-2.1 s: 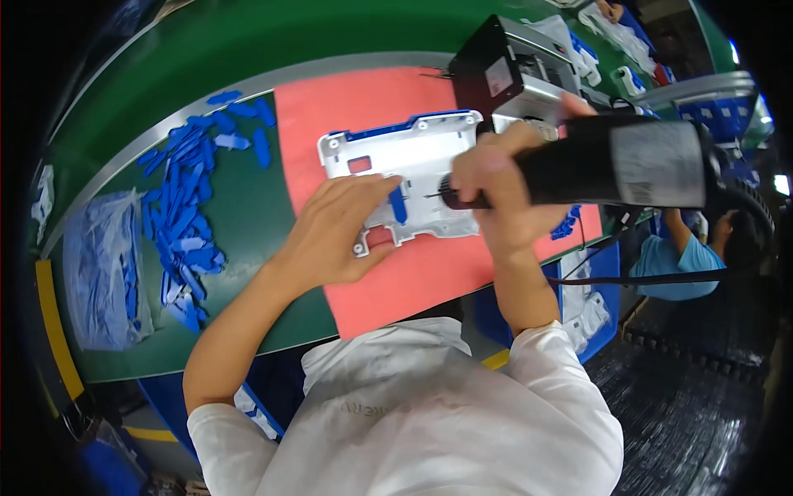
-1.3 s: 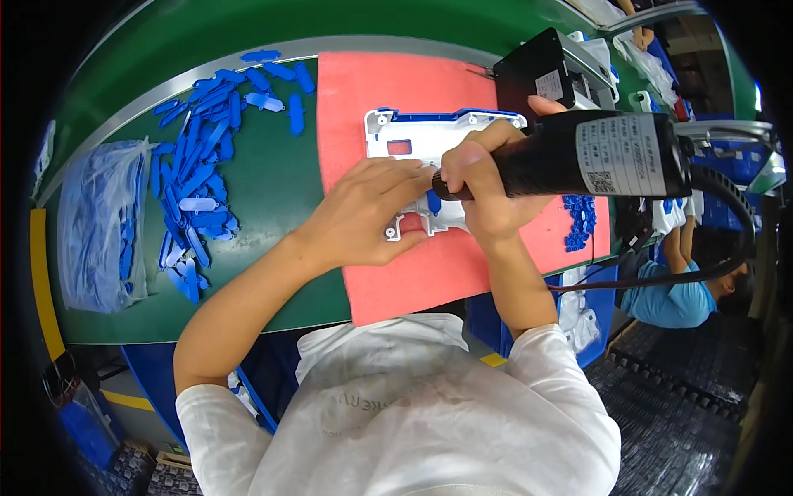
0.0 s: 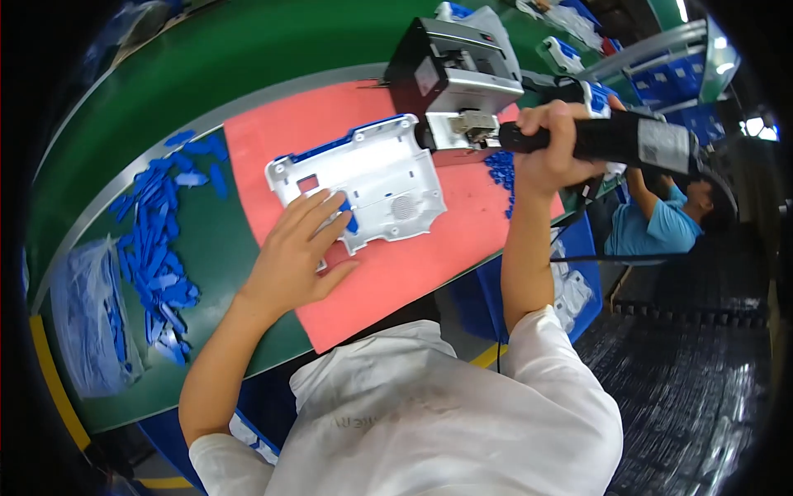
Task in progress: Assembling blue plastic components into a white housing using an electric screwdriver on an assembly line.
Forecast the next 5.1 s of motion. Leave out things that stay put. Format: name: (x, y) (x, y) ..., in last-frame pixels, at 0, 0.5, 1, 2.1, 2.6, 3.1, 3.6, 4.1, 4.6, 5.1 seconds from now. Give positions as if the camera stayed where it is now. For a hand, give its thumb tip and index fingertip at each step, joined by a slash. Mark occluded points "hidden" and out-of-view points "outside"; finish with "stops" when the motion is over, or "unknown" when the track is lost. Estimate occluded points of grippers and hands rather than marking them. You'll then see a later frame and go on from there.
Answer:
black electric screwdriver: (601, 140) (576, 129) (446, 159) (444, 238) (583, 184) (549, 165) (496, 78) stops
white housing with blue panel: (362, 186) (360, 185) (348, 188) (354, 187) (296, 119) (217, 54) (169, 80) stops
white housing with blue panel: (458, 14) (458, 14) (458, 14) (458, 14) (458, 14) (458, 14) (392, 17) (300, 91) (337, 165) (330, 187)
left hand: (344, 261)/(349, 218) (342, 257)/(342, 214) (351, 258)/(356, 225) (348, 257)/(346, 230) (229, 118)/(242, 132) (215, 86)/(203, 62) (369, 50)/(380, 6) (230, 104)/(252, 85) (339, 209)/(332, 190) (343, 303)/(371, 304)
right hand: (555, 102)/(590, 92) (523, 111)/(568, 86) (368, 186)/(401, 113) (368, 228)/(381, 205) (503, 199)/(537, 145) (448, 195)/(487, 149) (483, 196)/(516, 164) (492, 195)/(493, 187) (480, 196)/(482, 193) (476, 209)/(477, 207)

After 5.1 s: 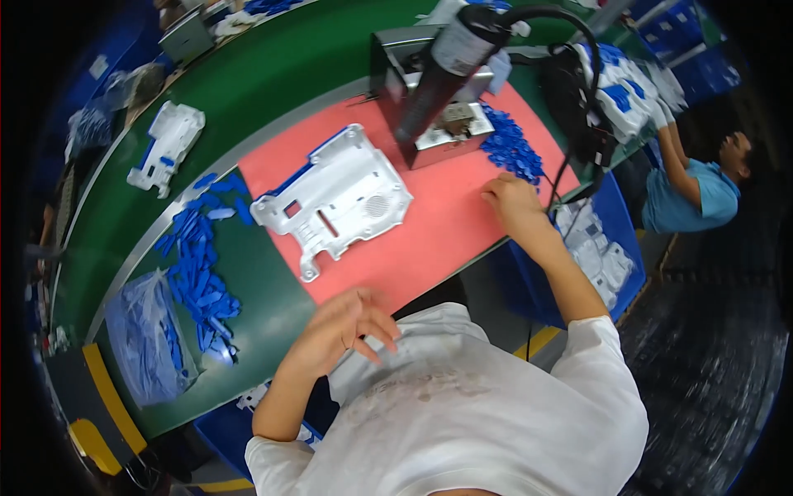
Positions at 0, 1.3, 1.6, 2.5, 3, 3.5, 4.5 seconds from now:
flat blue plastic strip: hidden (247, 224) (248, 220) (254, 219) (240, 203) (326, 206) (337, 223)
small blue plastic button: hidden hidden hidden (468, 189) (338, 233) (338, 233) hidden
left hand: (352, 298)/(382, 298) (249, 229)/(243, 209) (249, 230)/(245, 218) (252, 229)/(245, 216) (251, 224)/(239, 210) (320, 226)/(307, 213) (339, 264)/(338, 233)
right hand: (487, 197)/(489, 194) (480, 61)/(483, 51) (506, 59)/(509, 51) (472, 184)/(466, 173) (341, 215)/(328, 207) (323, 199)/(315, 187) (357, 194)/(351, 181)

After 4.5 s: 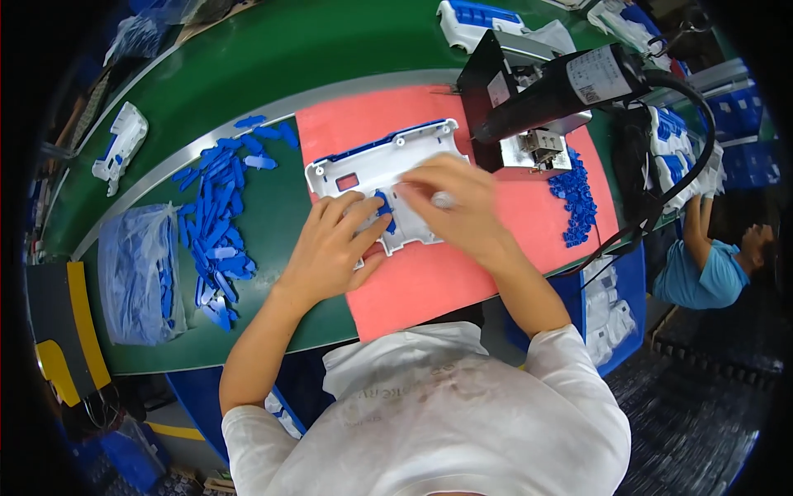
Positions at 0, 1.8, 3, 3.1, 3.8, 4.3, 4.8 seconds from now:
black electric screwdriver: (558, 94) (514, 130) (471, 118) (480, 117) (632, 146) (516, 153) (499, 156)
white housing with blue panel: (387, 188) (404, 181) (403, 181) (405, 180) (411, 176) (403, 179) (404, 179)
flat blue plastic strip: (385, 212) (400, 197) stops
left hand: (375, 255)/(385, 223) (387, 240)/(397, 207) (392, 241)/(399, 209) (391, 241)/(400, 208) (379, 237)/(391, 206) (389, 237)/(395, 208) (391, 239)/(397, 208)
right hand: (424, 191)/(425, 176) (422, 128)/(477, 72) (388, 132)/(422, 91) (391, 133)/(420, 100) (584, 119)/(624, 102) (427, 154)/(477, 96) (418, 153)/(464, 99)

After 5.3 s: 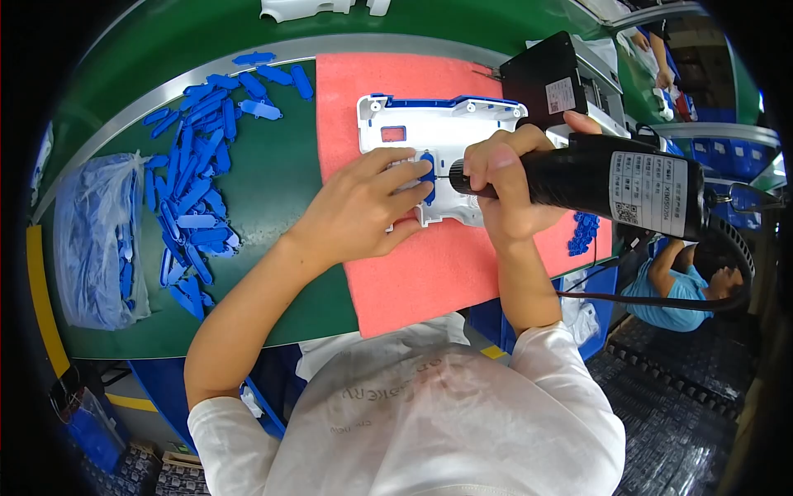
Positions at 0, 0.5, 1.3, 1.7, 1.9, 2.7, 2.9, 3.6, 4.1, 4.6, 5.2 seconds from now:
black electric screwdriver: (576, 181) (568, 199) (675, 234) (649, 182) (649, 184) (556, 138) (549, 140) (548, 156) (520, 166) (681, 229) (660, 208)
white housing with blue panel: (436, 157) (437, 158) (437, 157) (437, 157) (437, 157) (437, 157) (437, 156) (432, 159) (426, 140) (459, 156) (463, 157)
white housing with blue panel: (322, 6) (322, 6) outside outside (230, 5) (227, 163) stops
left hand: (408, 223)/(424, 191) (410, 225)/(421, 191) (260, 12)/outside outside (250, 6)/outside (358, 238)/(391, 193) (413, 237)/(428, 208) (407, 232)/(415, 213) (396, 234)/(406, 216) (401, 213)/(422, 190) (401, 218)/(429, 174)
right hand: (490, 146)/(567, 103) (466, 160)/(514, 141) (673, 193)/(697, 195) (628, 155)/(657, 147) (623, 154)/(653, 145) (473, 131)/(536, 85) (468, 133)/(532, 84) (447, 143)/(510, 105) (410, 173)/(418, 149) (681, 198)/(707, 197) (635, 172)/(674, 163)

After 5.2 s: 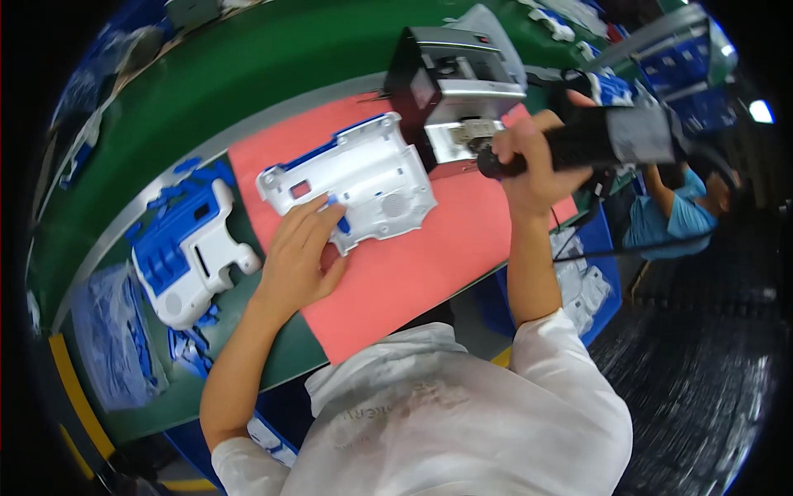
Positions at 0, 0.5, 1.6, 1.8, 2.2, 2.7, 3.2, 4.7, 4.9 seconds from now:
black electric screwdriver: (580, 141) (455, 151) (470, 193) (611, 209) (540, 183) (534, 137) (486, 98) stops
white housing with blue panel: (349, 186) (316, 203) (309, 217) (315, 217) (323, 46) (136, 129) stops
white housing with blue panel: (190, 252) (190, 252) (190, 252) (190, 252) (190, 252) (193, 246) (153, 277) (345, 245) (345, 245)
flat blue plastic strip: (339, 216) (325, 215) (328, 222) (295, 212) (216, 189) (117, 163) stops
small blue plastic button: hidden hidden hidden hidden hidden hidden hidden (354, 245) (342, 259)
left hand: (337, 253)/(339, 209) (344, 254)/(350, 224) (344, 248)/(340, 229) (332, 218)/(316, 196) (292, 80)/(275, 82) (248, 177)/(221, 117) (116, 238)/(100, 184) (266, 215)/(265, 194) (287, 192)/(282, 183)
right hand: (514, 119)/(563, 86) (354, 186)/(382, 116) (379, 212)/(399, 174) (592, 204)/(635, 138) (485, 201)/(518, 147) (474, 180)/(506, 148) (515, 195)/(524, 174) (371, 237)/(353, 226) (355, 247)/(336, 238)

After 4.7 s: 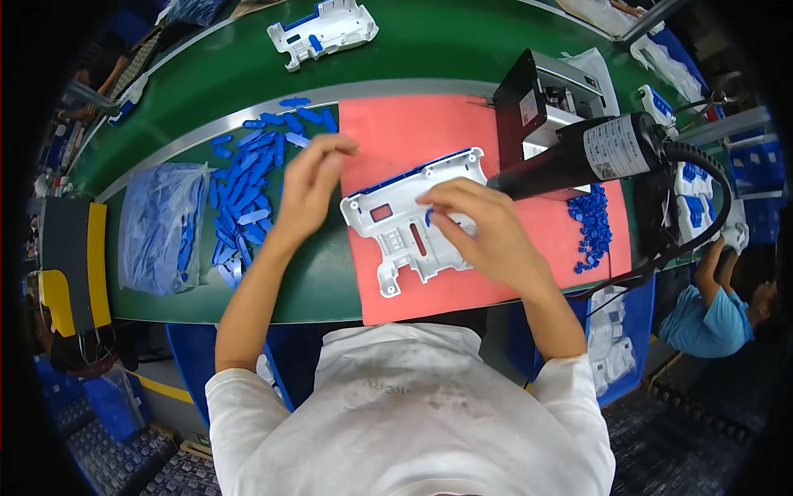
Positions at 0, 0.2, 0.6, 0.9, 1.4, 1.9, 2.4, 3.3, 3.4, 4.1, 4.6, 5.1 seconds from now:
black electric screwdriver: (576, 157) (576, 157) (576, 157) (576, 157) (576, 157) (576, 157) (576, 157) (576, 157) (576, 157) (648, 212) (639, 173) (567, 144)
white housing with blue panel: (418, 219) (418, 219) (418, 219) (424, 222) (430, 207) (416, 194) (407, 199) (411, 197) (412, 196) (418, 193) (441, 174) (429, 175)
flat blue plastic strip: hidden (300, 225) (300, 225) (300, 225) (300, 225) (300, 225) (339, 217) (402, 215) (403, 214) (402, 215) (416, 196) (429, 193)
small blue plastic button: (430, 217) (413, 229) (410, 234) (403, 234) (403, 234) (403, 234) (403, 234) hidden hidden hidden hidden hidden
left hand: (356, 170)/(361, 153) (379, 159)/(376, 150) (380, 156)/(378, 149) (332, 83)/(329, 83) (573, 82)/(564, 71) (303, 180)/(309, 162) (336, 227)/(332, 216) (385, 269)/(400, 231) (384, 268)/(400, 230) (383, 253)/(401, 229) (393, 228)/(416, 208) (404, 226)/(424, 205)
right hand: (443, 221)/(431, 205) (425, 227)/(411, 212) (423, 239)/(403, 215) (448, 272)/(431, 254) (420, 259)/(405, 249) (423, 248)/(414, 240) (419, 234)/(411, 211) (404, 209)/(403, 196) (404, 209)/(403, 195) (622, 164)/(677, 153) (611, 145)/(651, 130) (466, 116)/(535, 76)

